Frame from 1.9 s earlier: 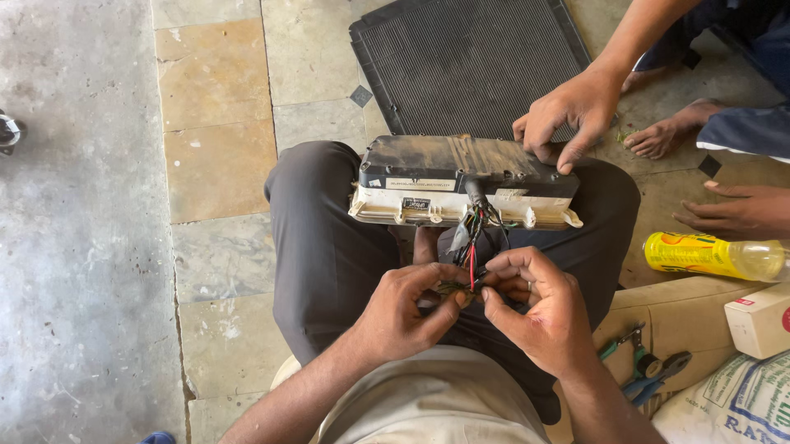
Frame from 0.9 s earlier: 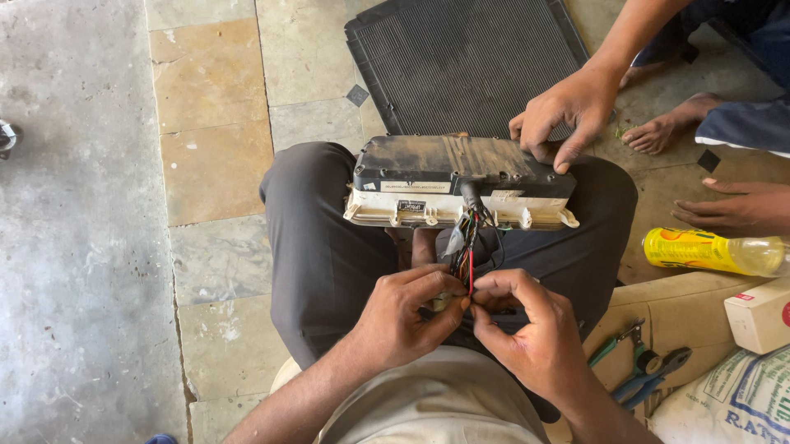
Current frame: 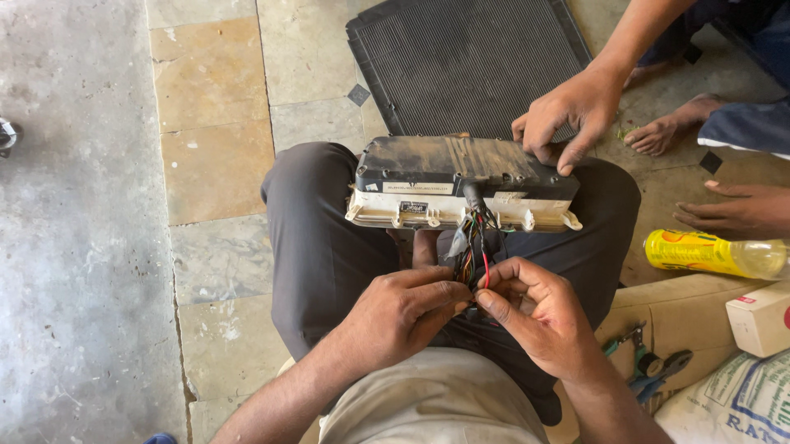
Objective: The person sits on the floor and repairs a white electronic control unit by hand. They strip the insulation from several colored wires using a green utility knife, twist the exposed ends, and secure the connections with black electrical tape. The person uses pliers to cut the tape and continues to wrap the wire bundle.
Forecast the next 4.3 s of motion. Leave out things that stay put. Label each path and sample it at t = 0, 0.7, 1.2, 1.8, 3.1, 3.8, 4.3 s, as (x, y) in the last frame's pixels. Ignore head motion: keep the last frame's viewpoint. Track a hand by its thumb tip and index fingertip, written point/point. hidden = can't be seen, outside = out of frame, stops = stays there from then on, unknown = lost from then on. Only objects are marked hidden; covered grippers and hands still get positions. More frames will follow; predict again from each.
black electrical tape strip: hidden (471, 315) (465, 307) (459, 281) (484, 287) stops
left hand: (461, 313)/(466, 294) (455, 318)/(465, 295) (458, 308)/(458, 289) (455, 277)/(462, 275) (473, 300)/(451, 279) (476, 298)/(472, 281) (472, 294)/(465, 280)
right hand: (484, 298)/(480, 288) (486, 293)/(482, 281) (489, 294)/(480, 285) (481, 290)/(482, 277) (488, 294)/(500, 285) (488, 293)/(492, 282) (477, 338)/(481, 295)

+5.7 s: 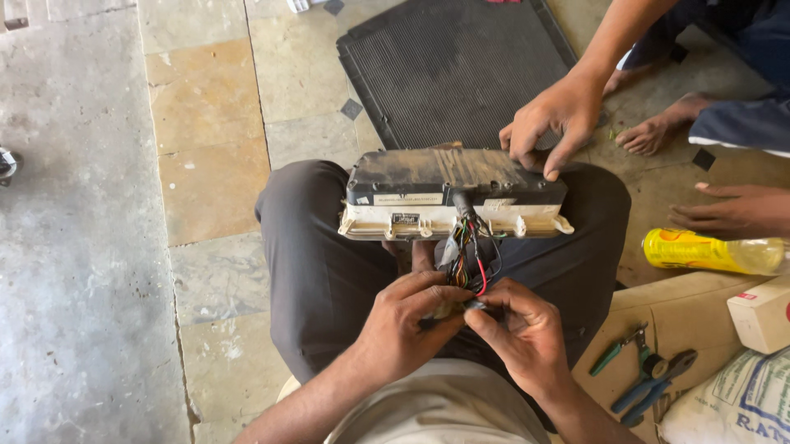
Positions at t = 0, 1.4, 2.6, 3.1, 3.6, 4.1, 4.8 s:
black electrical tape strip: (475, 305) (452, 271) (484, 295) (484, 303) (494, 307) (468, 305) (482, 283)
left hand: (463, 322)/(465, 294) (458, 284)/(459, 279) (475, 290)/(476, 277) (469, 298)/(474, 288) (478, 319)/(479, 290) (455, 300)/(469, 280) (470, 282)/(469, 276)
right hand: (472, 314)/(474, 309) (480, 288)/(478, 272) (483, 303)/(494, 298) (481, 314)/(490, 300) (488, 321)/(486, 303) (491, 290)/(488, 263) (487, 286)/(499, 263)

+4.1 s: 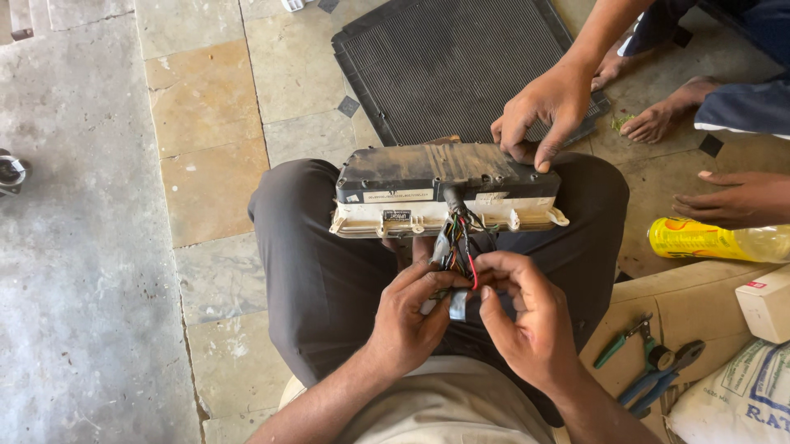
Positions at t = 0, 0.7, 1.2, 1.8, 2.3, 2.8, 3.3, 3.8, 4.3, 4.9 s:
black electrical tape strip: (460, 306) (474, 284) (476, 285) (474, 298) (447, 304) (449, 289) (461, 284) (471, 294) (471, 299) (473, 302)
left hand: (447, 301)/(461, 281) (462, 283)/(462, 277) (466, 292)/(468, 271) (454, 305)/(461, 286) (447, 303)/(450, 285) (441, 289)/(440, 272) (454, 286)/(436, 296) (461, 306)/(458, 289) (460, 300)/(463, 288) (462, 306)/(467, 289)
right hand: (483, 291)/(480, 263) (479, 287)/(490, 264) (481, 289)/(486, 274) (473, 307)/(475, 304) (482, 307)/(475, 285) (466, 290)/(458, 277) (467, 296)/(465, 278) (475, 299)/(484, 290) (469, 308)/(479, 303) (466, 313)/(480, 301)

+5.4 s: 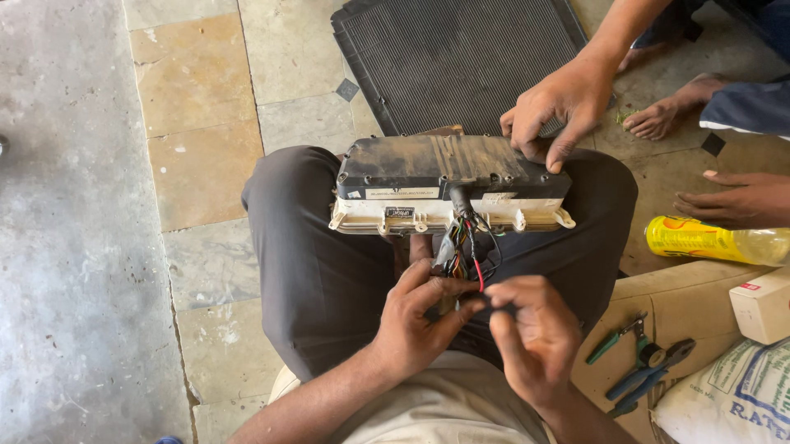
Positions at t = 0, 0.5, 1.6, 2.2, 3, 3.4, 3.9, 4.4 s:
left hand: (478, 309)/(471, 284) (466, 283)/(466, 269) (470, 304)/(459, 280) (466, 302)/(467, 286) (472, 312)/(464, 294) (467, 293)/(464, 283) (472, 278)/(470, 271) (472, 301)/(447, 290)
right hand: (496, 309)/(495, 285) (485, 286)/(481, 277) (480, 293)/(487, 285) (478, 310)/(486, 303) (491, 305)/(489, 283) (484, 293)/(479, 284) (489, 292)/(484, 281) (490, 298)/(484, 282)

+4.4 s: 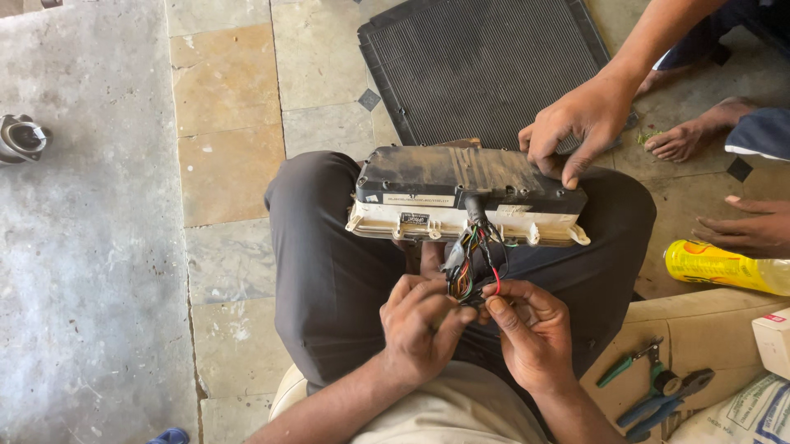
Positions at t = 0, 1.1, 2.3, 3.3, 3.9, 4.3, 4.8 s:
left hand: (479, 308)/(454, 296) (477, 315)/(477, 298) (476, 315)/(482, 295) (460, 331)/(467, 297) (463, 313)/(460, 296) (474, 318)/(467, 299) (469, 308)/(471, 300)
right hand: (497, 305)/(492, 290) (492, 315)/(486, 290) (484, 317)/(495, 316) (476, 351)/(477, 336) (486, 300)/(480, 295) (487, 304)/(484, 293) (496, 299)/(489, 295)

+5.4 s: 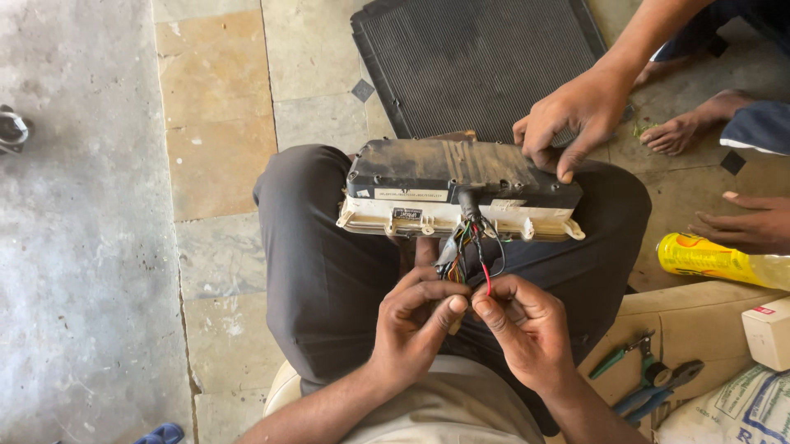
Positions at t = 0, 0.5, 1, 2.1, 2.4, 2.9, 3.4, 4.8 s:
left hand: (463, 303)/(467, 295) (469, 323)/(460, 304) (479, 315)/(477, 294) (470, 311)/(466, 299) (456, 306)/(443, 296) (455, 326)/(451, 312) (438, 289)/(442, 285) (436, 282)/(427, 270)
right hand: (482, 305)/(478, 304) (495, 301)/(489, 305) (487, 304)/(495, 297) (523, 290)/(533, 278) (529, 258)/(535, 235) (515, 244)/(515, 229) (521, 235)/(523, 223) (519, 232)/(520, 228)

